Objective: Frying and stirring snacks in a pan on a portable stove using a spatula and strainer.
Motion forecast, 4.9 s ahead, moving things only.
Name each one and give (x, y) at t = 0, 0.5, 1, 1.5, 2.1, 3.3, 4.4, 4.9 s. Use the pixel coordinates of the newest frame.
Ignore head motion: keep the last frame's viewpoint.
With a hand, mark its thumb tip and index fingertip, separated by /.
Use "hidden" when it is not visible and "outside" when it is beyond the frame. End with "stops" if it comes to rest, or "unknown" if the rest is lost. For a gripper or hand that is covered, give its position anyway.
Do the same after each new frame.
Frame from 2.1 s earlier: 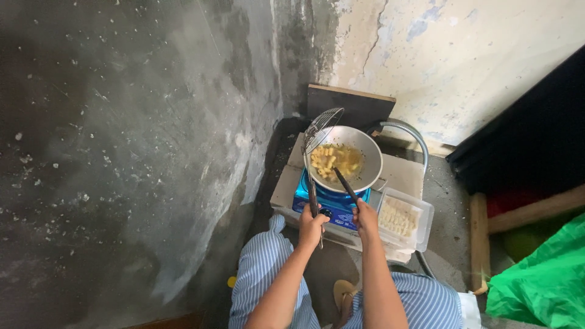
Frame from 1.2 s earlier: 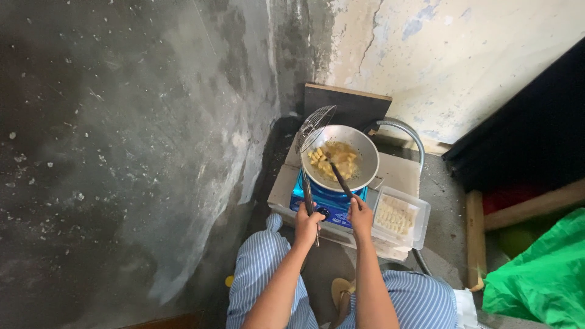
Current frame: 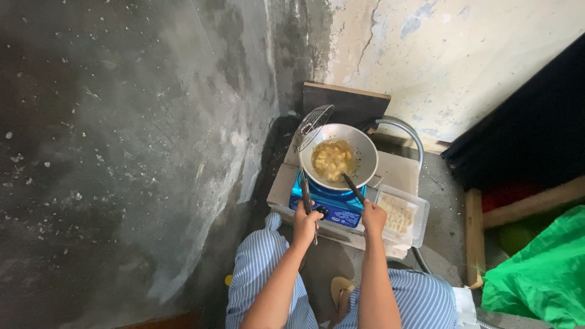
metal spatula with black handle: (352, 186) (341, 183) (337, 177) (346, 173) (355, 180) (349, 181) stops

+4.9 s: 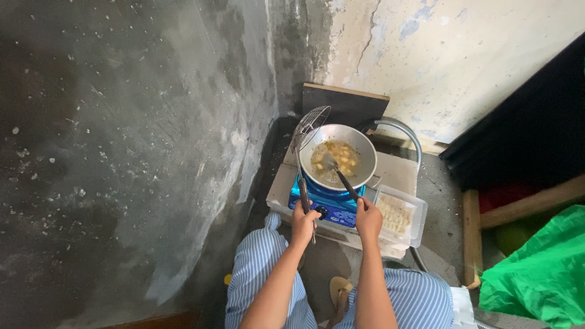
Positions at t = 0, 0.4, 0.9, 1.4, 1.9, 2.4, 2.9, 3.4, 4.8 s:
wire mesh strainer with dark handle: (300, 144) (300, 144) (301, 145) (301, 145) (300, 144) (300, 144) (299, 144) (298, 144) (315, 142)
metal spatula with black handle: (344, 180) (340, 179) (339, 180) (338, 181) (336, 181) (335, 183) (332, 185) (333, 186) (375, 166)
left hand: (320, 214)/(313, 204) (319, 214)/(313, 204) (320, 214)/(313, 204) (321, 214)/(315, 204) (321, 213)/(315, 203) (321, 213)/(315, 203) (320, 213)/(314, 203) (321, 213)/(315, 203) (328, 199)/(319, 193)
right hand: (361, 200)/(359, 198) (358, 199)/(357, 196) (352, 201)/(353, 197) (342, 206)/(345, 199) (342, 204)/(344, 198) (341, 206)/(343, 198) (340, 208)/(342, 201) (339, 212)/(341, 203) (381, 186)/(384, 183)

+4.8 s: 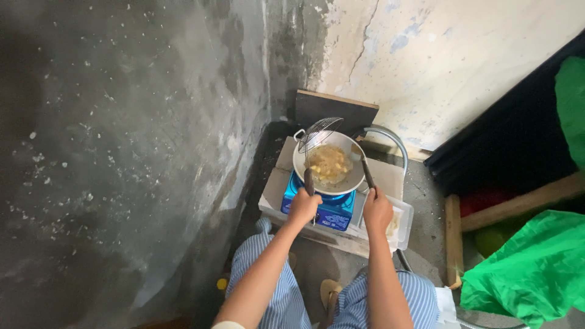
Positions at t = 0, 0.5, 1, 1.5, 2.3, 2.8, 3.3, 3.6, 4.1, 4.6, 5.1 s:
metal spatula with black handle: (367, 171) (371, 171) (364, 170) (347, 185) (349, 178) (357, 170) (360, 184) (356, 185) (348, 178) (351, 175) (350, 173)
left hand: (322, 202)/(313, 197) (324, 192)/(312, 185) (322, 192)/(314, 189) (315, 194)/(313, 195) (310, 189)/(307, 195) (310, 190)/(307, 198) (310, 192)/(307, 200) stops
right hand: (372, 190)/(374, 187) (378, 189)/(379, 188) (368, 192)/(370, 190) (367, 198)/(364, 200) (365, 194)/(364, 192) (371, 194)/(370, 184) (379, 206)/(374, 197) (374, 208)/(369, 198) (363, 201)/(361, 191) (365, 197)/(363, 187) (366, 195)/(365, 187)

